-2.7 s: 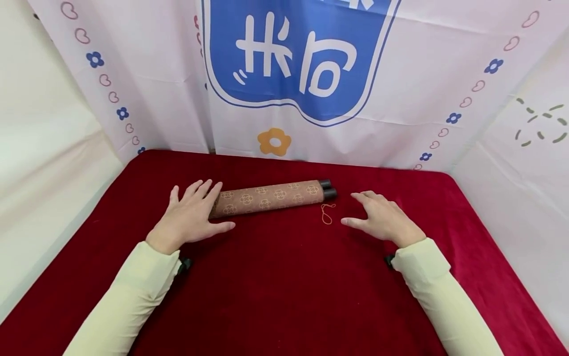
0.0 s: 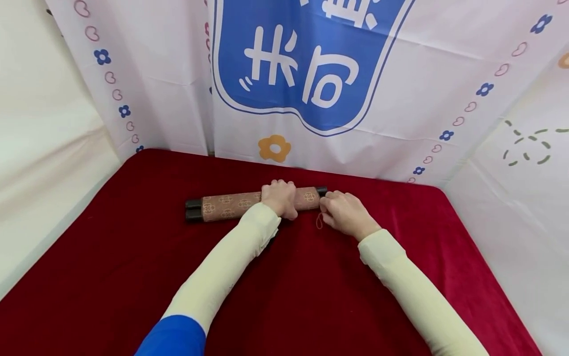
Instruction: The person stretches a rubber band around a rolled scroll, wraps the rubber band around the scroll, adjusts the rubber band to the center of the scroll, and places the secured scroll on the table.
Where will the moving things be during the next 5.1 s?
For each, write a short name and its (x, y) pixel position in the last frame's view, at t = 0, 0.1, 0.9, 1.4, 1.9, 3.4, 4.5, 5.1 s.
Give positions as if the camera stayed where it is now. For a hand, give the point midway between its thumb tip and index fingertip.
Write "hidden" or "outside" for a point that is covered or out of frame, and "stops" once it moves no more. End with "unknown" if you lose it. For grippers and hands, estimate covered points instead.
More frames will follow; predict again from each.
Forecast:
thin orange rubber band: (320, 220) (319, 218) (326, 217) (337, 217) (347, 210) (336, 197) (330, 201) hidden
right hand: (318, 213) (320, 214) (331, 210) (338, 206) (341, 199) (334, 200) (323, 196) (315, 186)

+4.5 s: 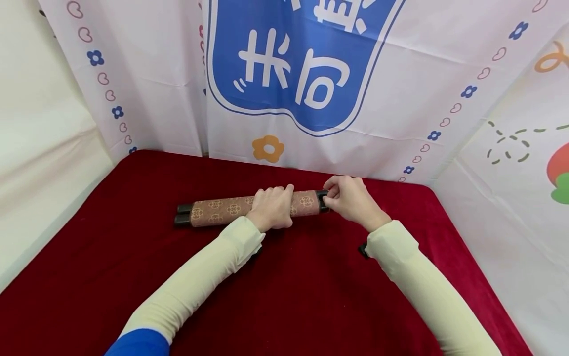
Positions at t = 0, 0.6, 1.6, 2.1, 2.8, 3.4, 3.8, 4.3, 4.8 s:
thin orange rubber band: (324, 200) hidden hidden hidden hidden (317, 203) (318, 203) (314, 202) (312, 204)
left hand: (281, 207) (283, 207) (283, 207) (284, 207) (284, 211) (290, 209) (294, 205) (290, 208) (301, 205)
right hand: (317, 194) (308, 185) (310, 198) (318, 212) (313, 209) (310, 211) (311, 220) (307, 216) (304, 216)

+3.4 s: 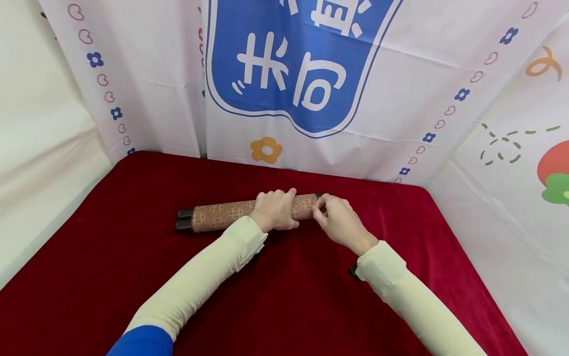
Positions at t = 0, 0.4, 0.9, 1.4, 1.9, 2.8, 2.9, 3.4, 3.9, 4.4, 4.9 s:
thin orange rubber band: (315, 203) (315, 203) (312, 202) (310, 204) (310, 208) (313, 227) (315, 230) (322, 230) (316, 224) (314, 226) (325, 218)
left hand: (288, 210) (292, 205) (288, 208) (298, 205) (301, 205) (297, 209) (297, 209) (303, 217) (304, 216) (308, 214) (307, 206)
right hand: (308, 211) (309, 220) (305, 216) (301, 216) (298, 229) (303, 265) (308, 269) (319, 268) (307, 258) (302, 256) (326, 243)

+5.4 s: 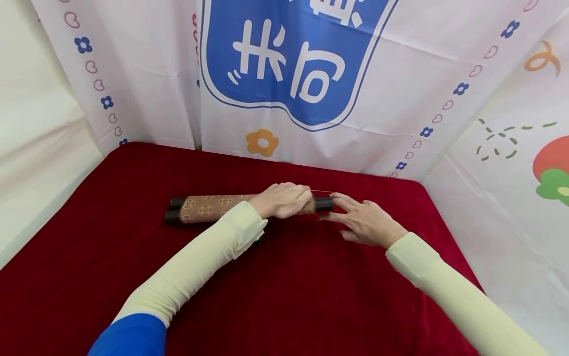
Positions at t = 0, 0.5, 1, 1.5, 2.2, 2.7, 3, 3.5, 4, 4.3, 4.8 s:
thin orange rubber band: (319, 200) (312, 202) (304, 205) (301, 200) hidden hidden hidden hidden hidden hidden hidden
left hand: (301, 200) (303, 193) (301, 188) (301, 206) (304, 207) (287, 209) (293, 203) (287, 208) (298, 206) (274, 211) (290, 206)
right hand: (325, 224) (295, 227) (301, 237) (324, 209) (306, 194) (308, 196) (308, 195) stops

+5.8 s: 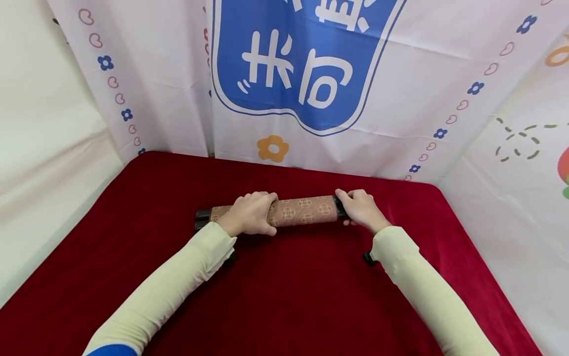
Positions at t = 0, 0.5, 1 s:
rolled brown patterned scroll: (274, 214) (272, 201) (279, 196)
left hand: (270, 216) (270, 201) (274, 195)
right hand: (330, 198) (340, 204) (339, 212)

